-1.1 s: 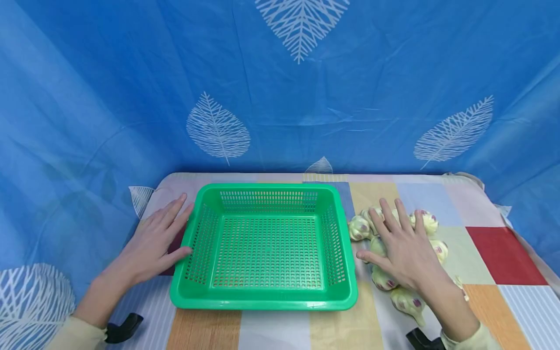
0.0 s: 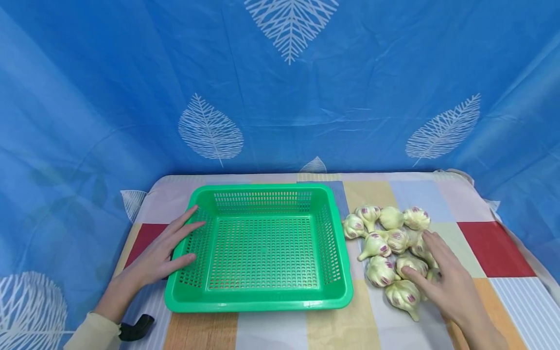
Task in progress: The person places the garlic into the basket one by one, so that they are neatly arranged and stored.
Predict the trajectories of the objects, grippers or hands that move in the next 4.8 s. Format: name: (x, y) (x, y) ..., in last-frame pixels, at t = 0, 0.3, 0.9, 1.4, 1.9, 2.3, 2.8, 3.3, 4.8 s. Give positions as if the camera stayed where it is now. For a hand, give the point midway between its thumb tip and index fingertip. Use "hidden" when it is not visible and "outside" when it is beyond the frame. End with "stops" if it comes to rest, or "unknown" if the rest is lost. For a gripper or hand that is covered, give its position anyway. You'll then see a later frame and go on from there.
white garlic bulb with purple marks: (435, 278) (435, 278) (435, 278) (438, 285) (436, 286) (440, 286) (430, 262) (391, 243) (291, 231)
right hand: (417, 251) (443, 265) (462, 290) (451, 281) (441, 279) (446, 278) (439, 255) (401, 236) (293, 223)

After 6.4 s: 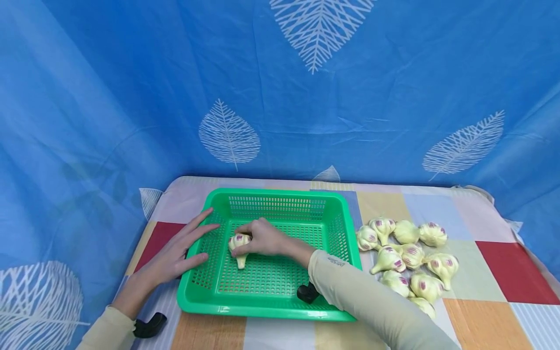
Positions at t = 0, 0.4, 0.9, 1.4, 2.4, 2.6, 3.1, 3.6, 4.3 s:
white garlic bulb with purple marks: (240, 247) (235, 235) (231, 229) (233, 232) stops
right hand: (233, 244) (229, 232) (226, 233) (229, 226) (281, 249) (303, 258) (361, 280) (436, 301) unknown

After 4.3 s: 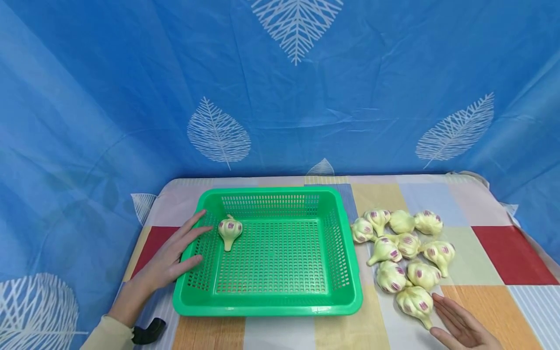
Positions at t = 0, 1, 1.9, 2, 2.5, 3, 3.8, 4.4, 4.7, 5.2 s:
white garlic bulb with purple marks: (416, 303) (406, 300) (405, 301) (406, 301) (411, 286) (390, 262) (337, 243) (305, 231) (288, 227) (264, 224)

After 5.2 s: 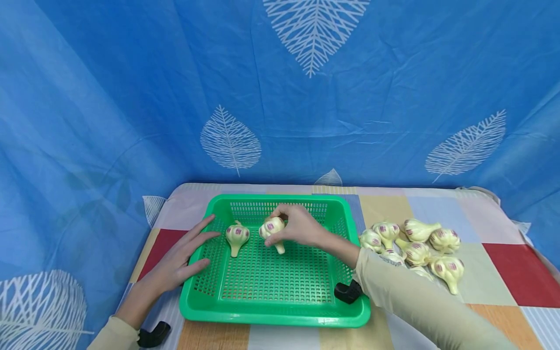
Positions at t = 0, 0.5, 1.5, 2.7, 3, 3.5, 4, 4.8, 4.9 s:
white garlic bulb with purple marks: (273, 230) (263, 230) (256, 233) (262, 234) stops
right hand: (269, 236) (259, 236) (253, 238) (282, 228) (315, 233) (353, 256) (383, 279) (429, 311) (438, 311)

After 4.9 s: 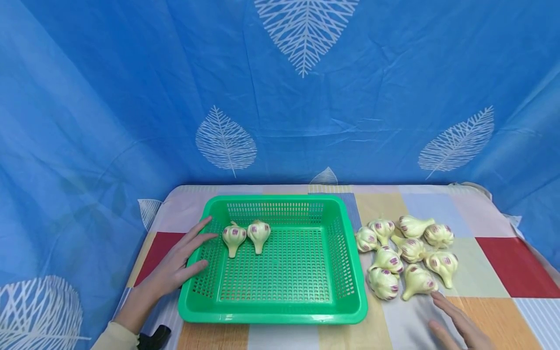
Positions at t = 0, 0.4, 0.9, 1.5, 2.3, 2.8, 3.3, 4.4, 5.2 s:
white garlic bulb with purple marks: (442, 264) (442, 264) (442, 264) (442, 264) (438, 261) (439, 260) (439, 260) (427, 242) (350, 235)
right hand: (434, 305) (473, 307) (472, 280) (457, 263) (446, 256) (442, 256) (442, 257) (432, 240) (352, 237)

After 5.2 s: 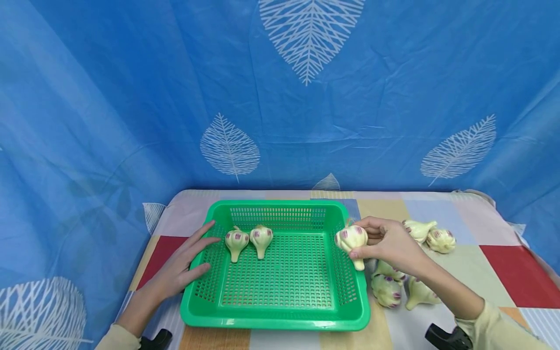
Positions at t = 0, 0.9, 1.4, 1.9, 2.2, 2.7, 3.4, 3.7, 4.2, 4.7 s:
white garlic bulb with purple marks: (352, 240) (300, 231) (284, 233) (282, 239) stops
right hand: (354, 243) (299, 233) (282, 237) (280, 245) (278, 242) (279, 245) (286, 246) (300, 248) (329, 255) (358, 269)

